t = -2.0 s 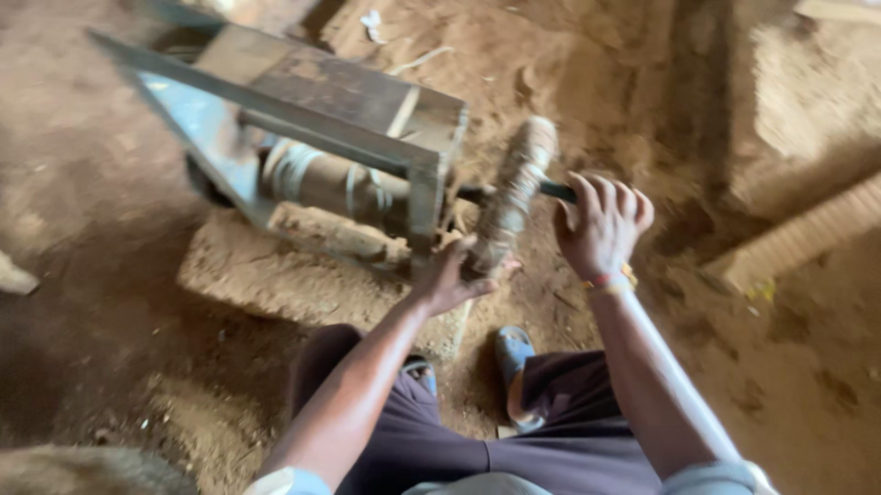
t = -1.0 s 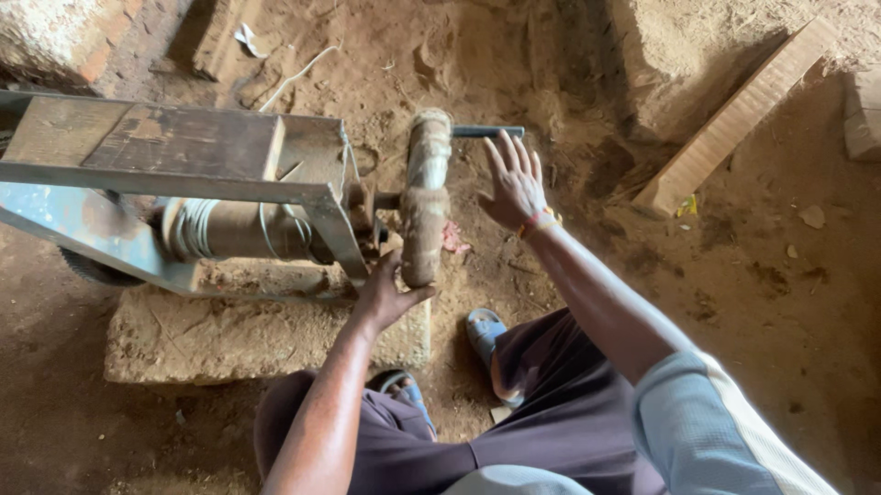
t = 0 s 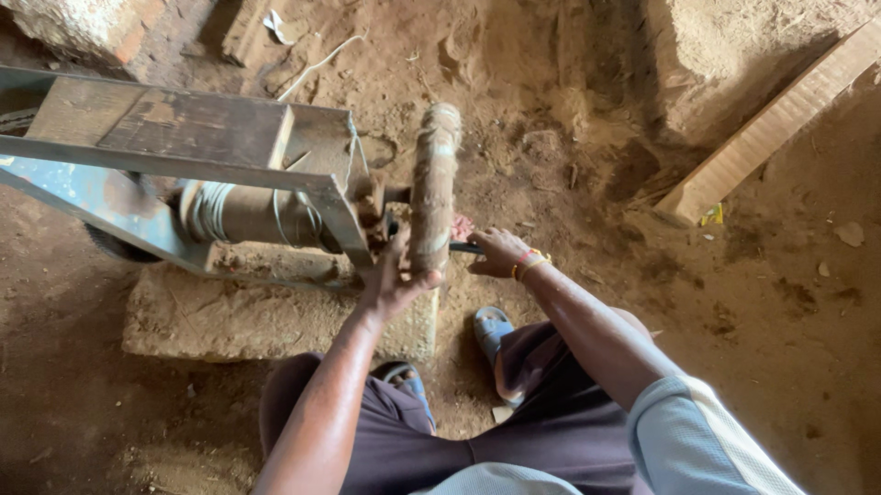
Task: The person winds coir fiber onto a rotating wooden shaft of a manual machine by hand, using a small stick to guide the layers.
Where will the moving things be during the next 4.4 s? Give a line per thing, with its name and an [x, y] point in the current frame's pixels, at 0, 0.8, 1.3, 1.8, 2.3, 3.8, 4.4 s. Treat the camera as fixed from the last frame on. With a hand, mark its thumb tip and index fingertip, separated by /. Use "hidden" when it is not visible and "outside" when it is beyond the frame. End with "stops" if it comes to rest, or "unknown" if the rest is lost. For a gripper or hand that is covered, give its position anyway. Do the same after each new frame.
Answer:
left hand: [432, 280]/[432, 231] [440, 292]/[410, 244] [441, 294]/[429, 261] [433, 279]/[422, 246] [444, 298]/[424, 256] [446, 297]/[426, 242] [439, 295]/[427, 257]
right hand: [472, 271]/[470, 242] [515, 234]/[503, 215] [551, 161]/[558, 133] [528, 180]/[567, 131] [506, 205]/[527, 159] [518, 263]/[490, 249] [549, 179]/[543, 156]

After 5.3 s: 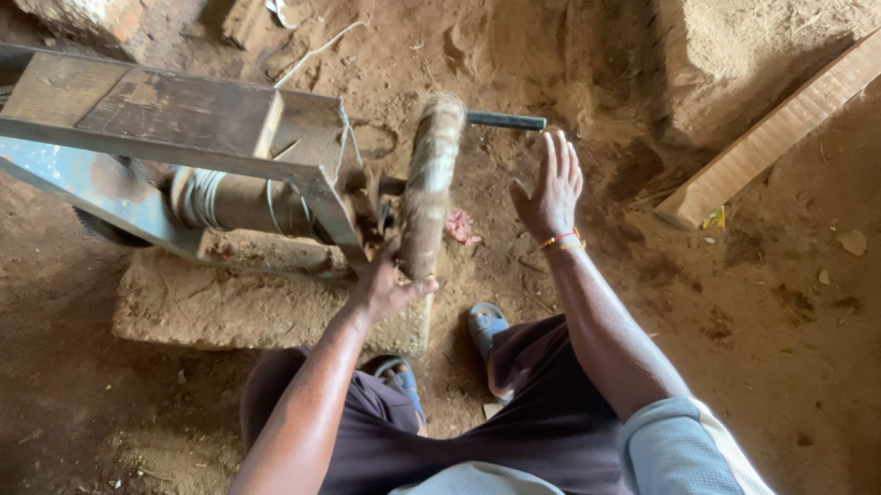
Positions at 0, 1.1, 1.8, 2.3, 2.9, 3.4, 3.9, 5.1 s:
left hand: [438, 284]/[425, 234] [438, 296]/[427, 231] [436, 292]/[415, 242] [434, 287]/[412, 241] [442, 285]/[430, 256] [410, 258]/[410, 217] [446, 300]/[422, 241] [441, 294]/[416, 247]
right hand: [514, 187]/[548, 133] [472, 282]/[474, 264] [589, 174]/[533, 148] [513, 194]/[543, 147] [466, 250]/[476, 189] [433, 295]/[419, 249] [443, 252]/[433, 221] [434, 276]/[447, 248]

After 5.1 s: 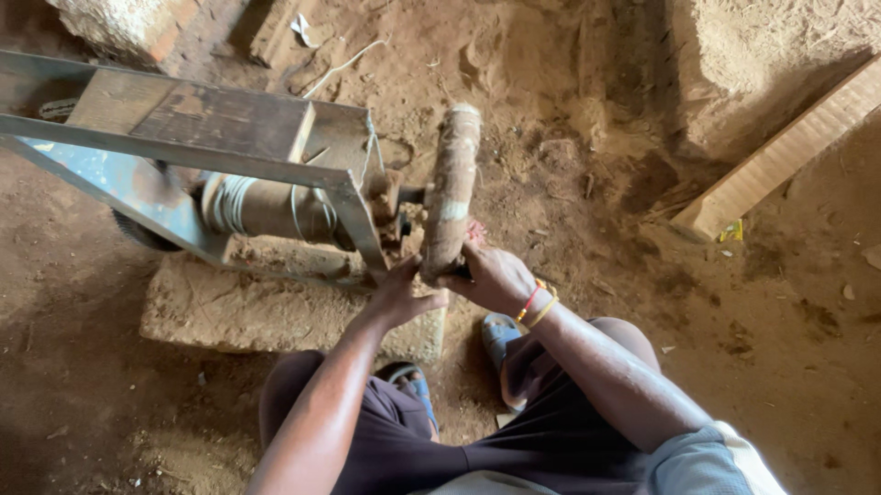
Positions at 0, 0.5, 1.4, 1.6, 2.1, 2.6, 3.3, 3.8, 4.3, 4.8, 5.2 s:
left hand: [449, 301]/[425, 255] [442, 277]/[435, 252] [453, 310]/[421, 242] [453, 303]/[434, 251] [450, 294]/[440, 258] [426, 286]/[433, 233] [446, 298]/[429, 254] [423, 277]/[423, 227] [445, 297]/[419, 244] [441, 290]/[429, 255] [446, 298]/[420, 240]
right hand: [443, 282]/[456, 256] [443, 288]/[448, 264] [441, 293]/[436, 255] [441, 282]/[442, 243] [452, 289]/[446, 227] [436, 300]/[429, 255] [454, 271]/[454, 228] [433, 299]/[430, 255] [473, 230]/[468, 206] [468, 299]/[470, 282] [478, 278]/[467, 259]

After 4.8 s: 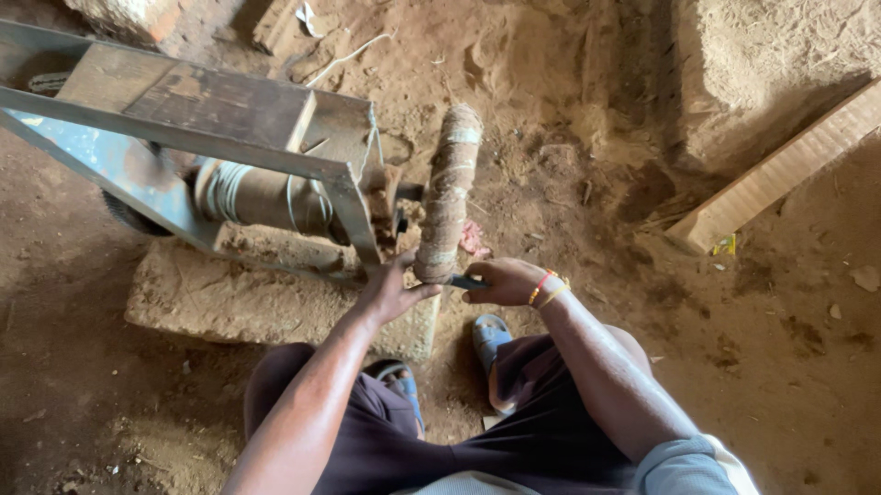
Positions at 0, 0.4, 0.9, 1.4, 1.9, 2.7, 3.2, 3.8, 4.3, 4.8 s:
left hand: [441, 290]/[430, 255] [445, 299]/[422, 239] [444, 286]/[425, 239] [447, 299]/[431, 253] [441, 289]/[426, 247] [449, 305]/[429, 246] [445, 295]/[429, 241] [441, 309]/[415, 250] [440, 297]/[416, 251] [437, 292]/[427, 258]
right hand: [468, 301]/[471, 284] [479, 280]/[469, 261] [548, 212]/[522, 186] [563, 186]/[563, 172] [530, 192]/[554, 154] [506, 217]/[526, 173] [469, 290]/[470, 262] [496, 293]/[480, 276] [541, 197]/[541, 173] [529, 190]/[569, 142]

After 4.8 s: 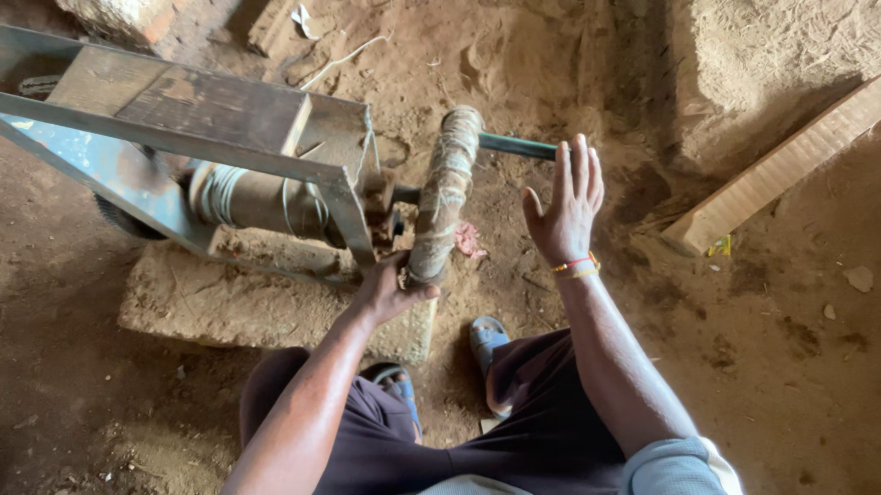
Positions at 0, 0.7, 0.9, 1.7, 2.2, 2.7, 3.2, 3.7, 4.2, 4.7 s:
left hand: [435, 292]/[425, 258] [446, 296]/[425, 239] [445, 298]/[431, 248] [442, 301]/[421, 241] [437, 314]/[418, 254] [441, 299]/[411, 240] [439, 298]/[406, 244] [440, 290]/[428, 252] [444, 307]/[424, 245] [444, 305]/[422, 239]
right hand: [528, 191]/[567, 144] [513, 214]/[542, 166] [499, 231]/[519, 185] [474, 284]/[475, 263] [482, 302]/[477, 284] [542, 213]/[541, 189] [524, 214]/[542, 176] [517, 191]/[546, 144] [514, 206]/[541, 156] [481, 261]/[491, 218]

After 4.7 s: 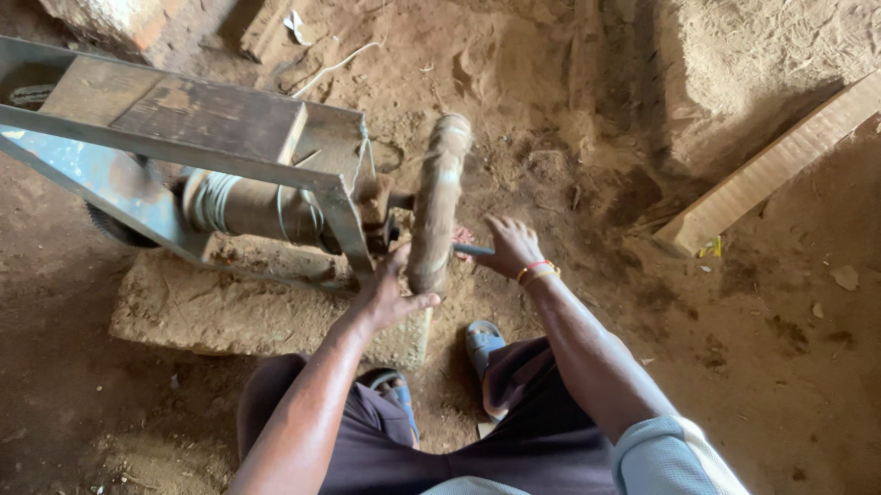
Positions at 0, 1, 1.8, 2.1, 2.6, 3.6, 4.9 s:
left hand: [441, 303]/[418, 238] [439, 309]/[415, 251] [436, 304]/[421, 259] [436, 304]/[422, 263] [441, 297]/[426, 246] [436, 305]/[417, 251] [435, 293]/[416, 253]
right hand: [477, 259]/[486, 216] [489, 290]/[472, 271] [512, 192]/[535, 145] [516, 184]/[542, 130] [508, 209]/[533, 158] [466, 305]/[474, 300] [498, 210]/[512, 166]

